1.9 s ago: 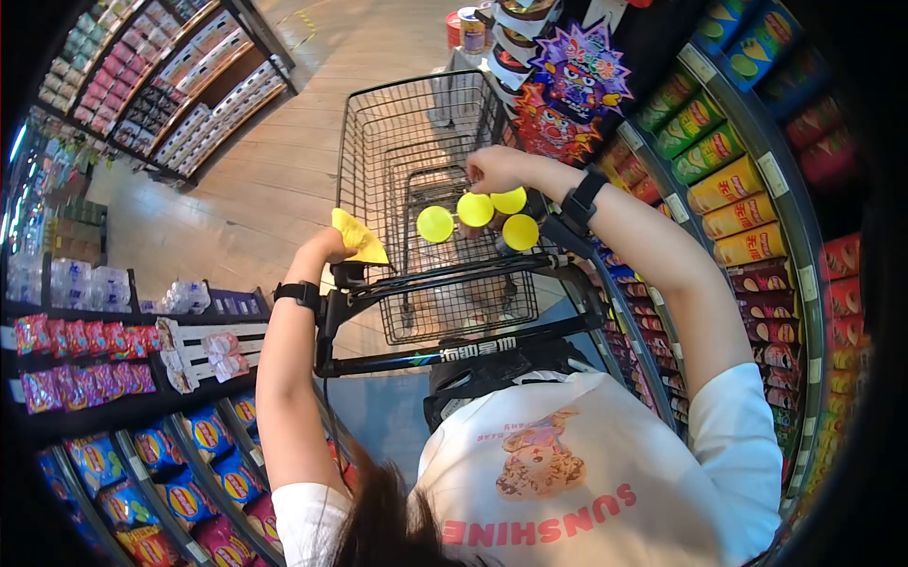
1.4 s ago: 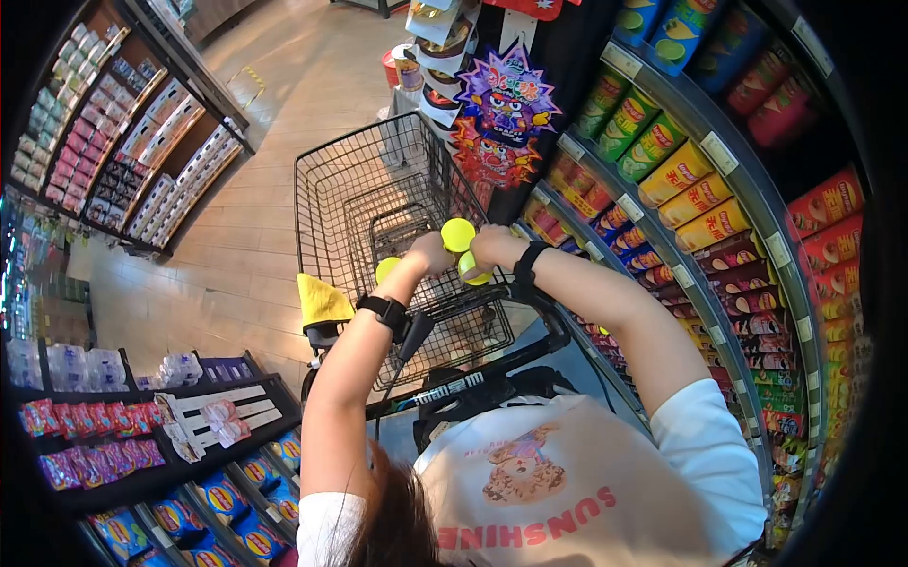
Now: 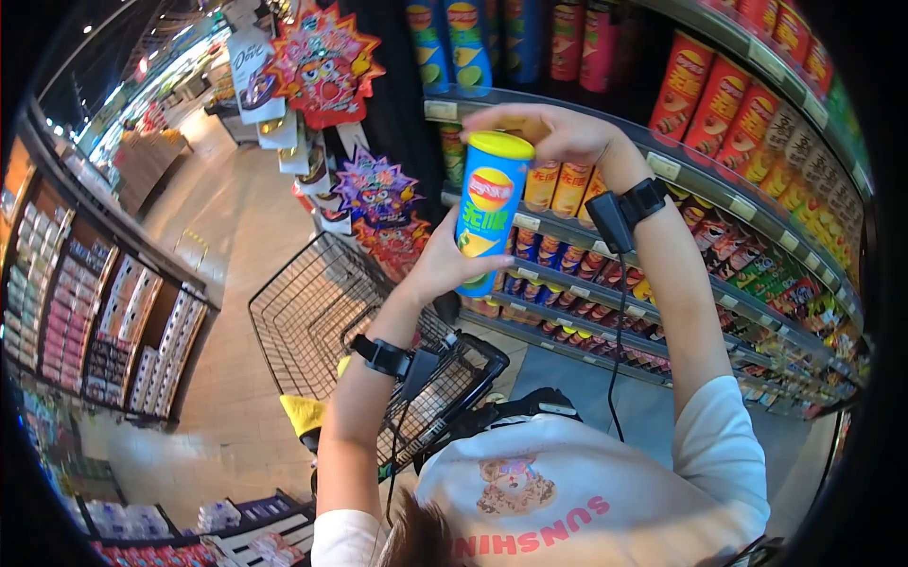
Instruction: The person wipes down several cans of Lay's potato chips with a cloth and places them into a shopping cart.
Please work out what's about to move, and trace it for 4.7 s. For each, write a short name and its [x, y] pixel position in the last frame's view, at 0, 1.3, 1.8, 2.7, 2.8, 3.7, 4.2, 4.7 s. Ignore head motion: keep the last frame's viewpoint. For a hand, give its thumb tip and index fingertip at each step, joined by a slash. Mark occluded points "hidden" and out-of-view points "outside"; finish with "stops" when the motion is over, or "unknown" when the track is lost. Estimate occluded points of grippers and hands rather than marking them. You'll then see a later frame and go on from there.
blue Lay's chip can with yellow lid: [488, 213] [528, 103] [538, 37] [510, 39] [509, 39] [509, 47] stops
left hand: [509, 258]/[485, 212] [544, 199]/[497, 142] [525, 163]/[485, 112] [509, 101]/[469, 47] [510, 104]/[467, 51] [385, 221]/[369, 194] [361, 352]/[337, 334] [396, 343]/[373, 316]
right hand: [531, 175]/[471, 126] [531, 100]/[524, 70] [525, 62]/[540, 28] [501, 80]/[530, 58] [500, 78]/[529, 59] [489, 127]/[501, 92] [381, 311]/[366, 294] [397, 333]/[381, 314]

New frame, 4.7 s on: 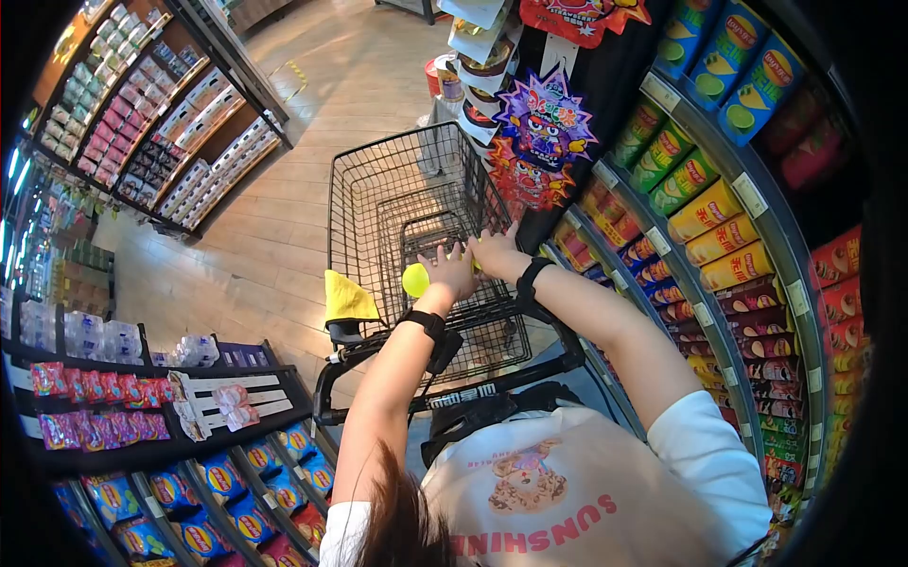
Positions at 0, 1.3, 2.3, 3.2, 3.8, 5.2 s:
pink Lay's chip can with yellow lid: [484, 261] [670, 194] [825, 177] [793, 127] stops
left hand: [478, 283]/[468, 243] [657, 254]/[662, 193] [781, 194]/[790, 138] [772, 185]/[765, 134] [714, 190]/[722, 150] [444, 291]/[426, 260]
right hand: [485, 274]/[478, 245] [683, 195]/[661, 132] [800, 194]/[825, 176] [770, 146]/[784, 147] [767, 160]/[793, 162] [461, 285]/[450, 248]

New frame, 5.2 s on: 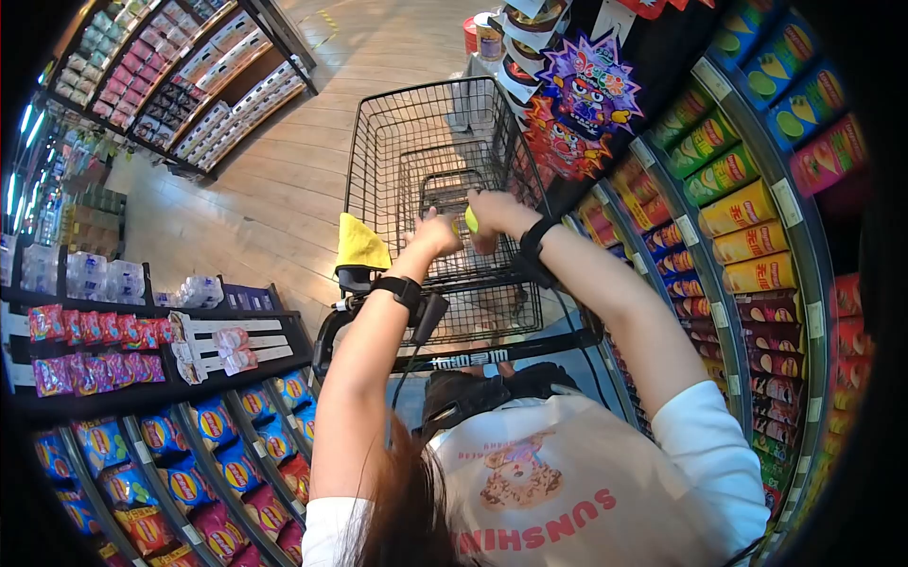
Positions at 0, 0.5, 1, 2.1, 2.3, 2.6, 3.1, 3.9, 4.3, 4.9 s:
pink Lay's chip can with yellow lid: [480, 230] [544, 189] [713, 156] hidden hidden [858, 203] stops
pink Lay's chip can with yellow lid: hidden [446, 241] [446, 241] [446, 241] [446, 241] [446, 241] [446, 241] [446, 241] [435, 236] [492, 196]
left hand: [464, 247]/[449, 213] [557, 213]/[556, 165] [726, 169]/[721, 119] unknown
right hand: [483, 243]/[475, 203] [547, 146]/[556, 144] [720, 210]/[717, 147] unknown

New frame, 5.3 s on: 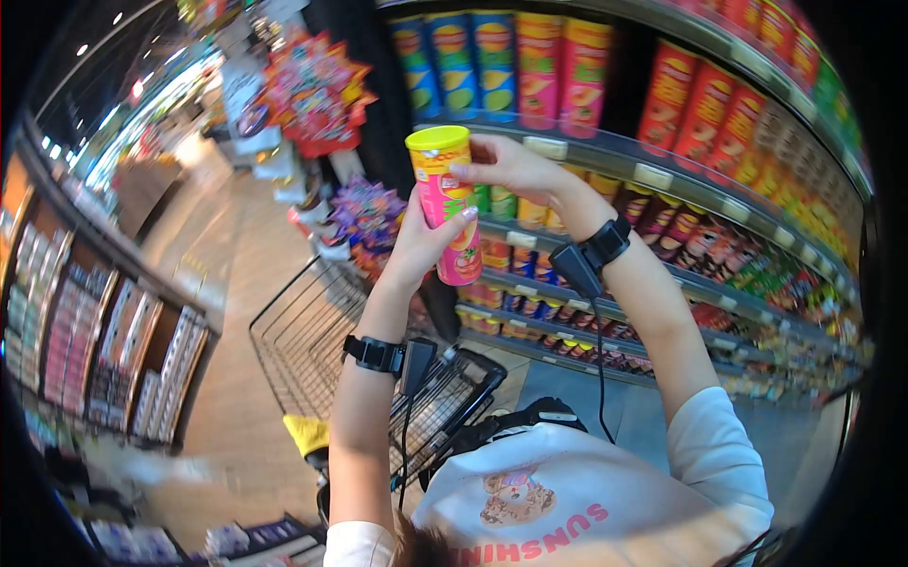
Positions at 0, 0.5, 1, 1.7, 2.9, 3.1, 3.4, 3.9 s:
pink Lay's chip can with yellow lid: [448, 206] [601, 155] [645, 80] [629, 80] [629, 81] stops
left hand: [471, 214]/[450, 182] [614, 162]/[596, 130] [638, 127]/[603, 96] [623, 157]/[600, 115] [614, 169]/[603, 126] [567, 181]/[553, 148] [479, 257]/[454, 226] [392, 460]/[372, 459]
right hand: [449, 176]/[438, 155] [591, 207]/[612, 145] [623, 120]/[663, 86] [608, 107]/[653, 97] [610, 113]/[646, 114] [603, 151]/[626, 136] [496, 356]/[478, 321] [488, 411]/[468, 397]

